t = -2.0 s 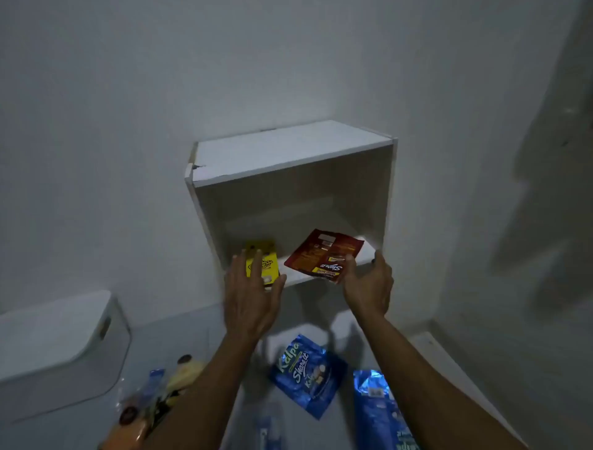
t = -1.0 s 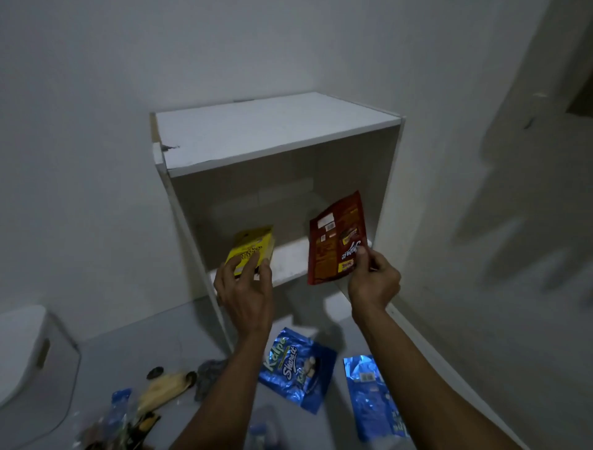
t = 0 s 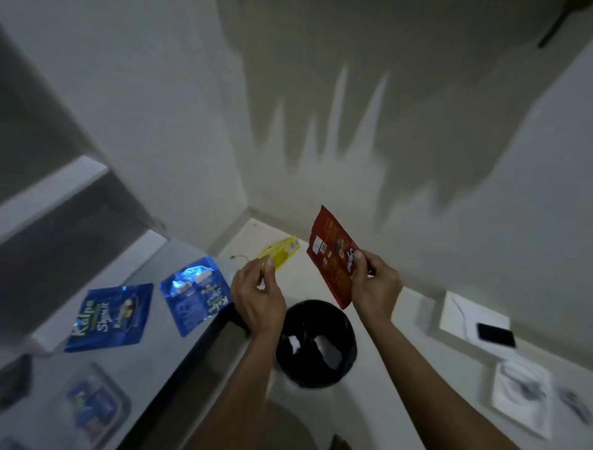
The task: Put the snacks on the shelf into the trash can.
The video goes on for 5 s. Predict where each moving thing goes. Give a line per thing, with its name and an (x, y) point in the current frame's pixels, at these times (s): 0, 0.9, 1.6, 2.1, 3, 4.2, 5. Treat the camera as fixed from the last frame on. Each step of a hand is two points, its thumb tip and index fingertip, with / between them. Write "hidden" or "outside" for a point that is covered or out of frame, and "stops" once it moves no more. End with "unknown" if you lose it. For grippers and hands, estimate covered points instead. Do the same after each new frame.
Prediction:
yellow snack box: (278, 253) (303, 330) (301, 343) stops
red snack pouch: (334, 256) (336, 336) (330, 340) stops
blue Kalpa snack pouch: (110, 317) (110, 317) (110, 317) (110, 317) (117, 312) (103, 319) (291, 319)
blue Kalpa snack pouch: (196, 294) (196, 294) (196, 294) (196, 294) (209, 302) (235, 286) (345, 321)
left hand: (267, 261)/(269, 259) (301, 317)/(297, 316) (247, 293)/(236, 289) (101, 387)/(80, 389) (92, 298)/(79, 305) (79, 306)/(85, 310) (281, 304)/(283, 309)
right hand: (362, 250)/(357, 250) (340, 319)/(341, 320) (307, 279)/(314, 275) (200, 317)/(213, 301) (185, 271)/(210, 251) (218, 261)/(222, 264) (360, 295)/(360, 299)

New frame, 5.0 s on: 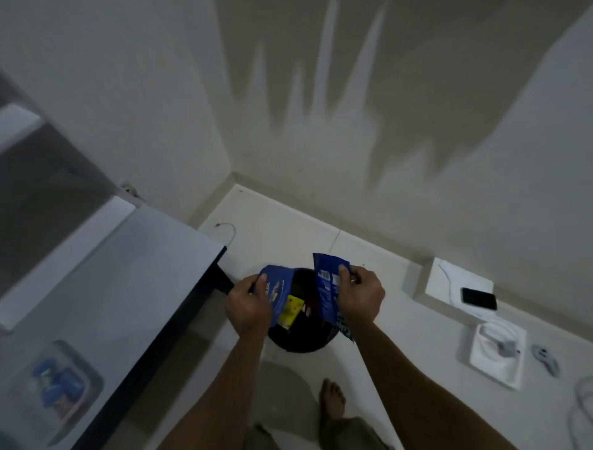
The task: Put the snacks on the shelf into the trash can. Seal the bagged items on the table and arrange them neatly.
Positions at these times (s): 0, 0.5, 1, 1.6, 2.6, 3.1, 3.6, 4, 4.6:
blue Kalpa snack pouch: (273, 292) (289, 286) hidden hidden hidden hidden hidden hidden hidden
blue Kalpa snack pouch: (332, 291) (325, 300) (304, 320) (304, 320) hidden hidden hidden hidden hidden
left hand: (262, 277)/(264, 282) (283, 279)/(283, 282) (286, 267)/(277, 267) (157, 290)/(142, 288) outside outside outside outside outside
right hand: (347, 266)/(348, 270) (335, 274)/(336, 276) (325, 266)/(333, 265) (245, 239)/(257, 232) outside outside outside outside outside

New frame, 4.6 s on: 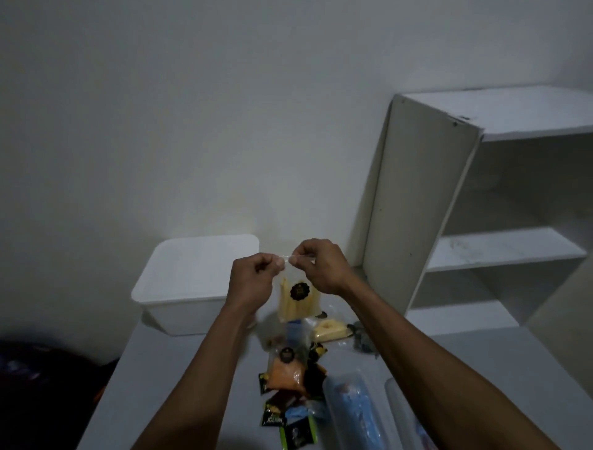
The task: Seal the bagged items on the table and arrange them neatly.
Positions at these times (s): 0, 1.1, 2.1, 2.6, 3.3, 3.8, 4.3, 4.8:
small zip bag of yellow sticks: (299, 292) (300, 259) (305, 256) (291, 262) (293, 267) (297, 275) (297, 268) (287, 261)
left hand: (280, 261)/(283, 262) (284, 228)/(286, 229) (284, 227)/(285, 227) (281, 229)/(283, 231) (286, 238)/(289, 242) (295, 245)/(298, 253) (282, 238)/(284, 247) (270, 232)/(272, 233)
right hand: (289, 256)/(292, 261) (307, 225)/(310, 230) (322, 223)/(323, 227) (293, 224)/(292, 236) (296, 239)/(293, 248) (303, 245)/(301, 254) (311, 248)/(309, 261) (308, 236)/(310, 237)

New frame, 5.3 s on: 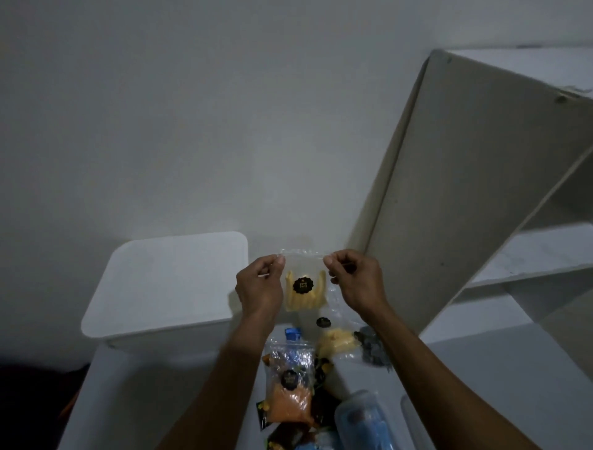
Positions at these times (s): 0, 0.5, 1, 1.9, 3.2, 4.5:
small zip bag of yellow sticks: (304, 283) (289, 269) (286, 269) (280, 263) stops
small zip bag of orange sticks: (290, 385) (290, 385) (290, 385) (292, 385) (336, 288) (325, 272)
left hand: (281, 256)/(280, 254) (275, 246)/(276, 247) (275, 245)/(271, 249) (280, 359)/(284, 361) (318, 254)/(325, 259) (310, 237)/(316, 242)
right hand: (328, 257)/(328, 264) (305, 242)/(306, 245) (302, 241)/(306, 246) (311, 361)/(317, 350) (334, 254)/(337, 253) (361, 237)/(367, 242)

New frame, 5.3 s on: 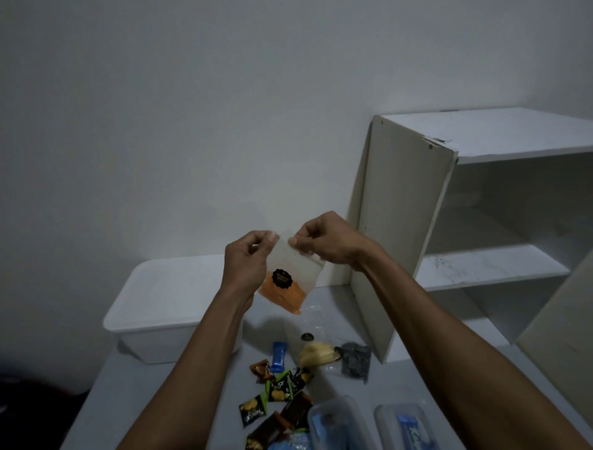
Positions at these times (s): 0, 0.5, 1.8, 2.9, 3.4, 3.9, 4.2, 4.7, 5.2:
small zip bag of orange sticks: (288, 276) (284, 276) (274, 291) (319, 283) stops
large zip bag of pale yellow slices: (313, 341) (313, 341) (313, 341) (313, 341) (313, 341) (313, 341) (313, 341) (310, 334) (304, 315)
left hand: (274, 233)/(278, 235) (270, 242)/(273, 253) (252, 253)/(254, 255) (305, 260)/(305, 260) (305, 264)/(304, 265) (298, 264)/(295, 271) (290, 309)/(275, 315) (288, 317)/(290, 322) (274, 285)/(275, 284)
right hand: (290, 238)/(299, 250) (284, 245)/(288, 258) (283, 255)/(287, 265) (336, 259)/(335, 263) (332, 264)/(332, 267) (332, 271)/(335, 274) (320, 307)/(325, 305) (319, 309)/(319, 310) (323, 293)/(322, 297)

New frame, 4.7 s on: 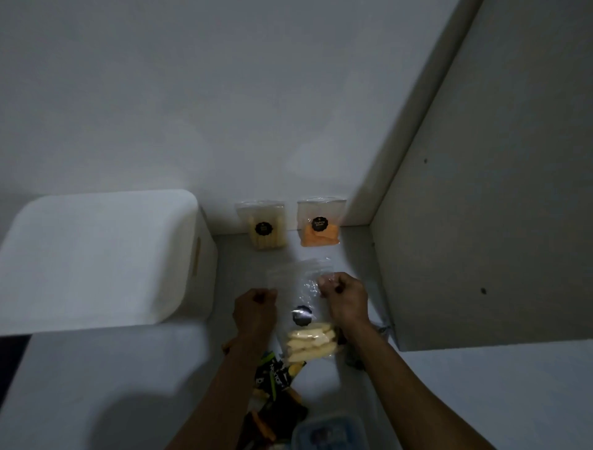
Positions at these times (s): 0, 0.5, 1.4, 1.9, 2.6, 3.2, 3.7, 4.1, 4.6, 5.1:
large zip bag of pale yellow slices: (304, 314) (286, 371) outside outside outside outside outside outside outside outside
left hand: (273, 289)/(275, 296) (221, 321)/(227, 311) outside outside outside outside outside outside outside outside
right hand: (320, 279)/(320, 283) (327, 328)/(323, 331) outside outside outside outside outside outside outside outside

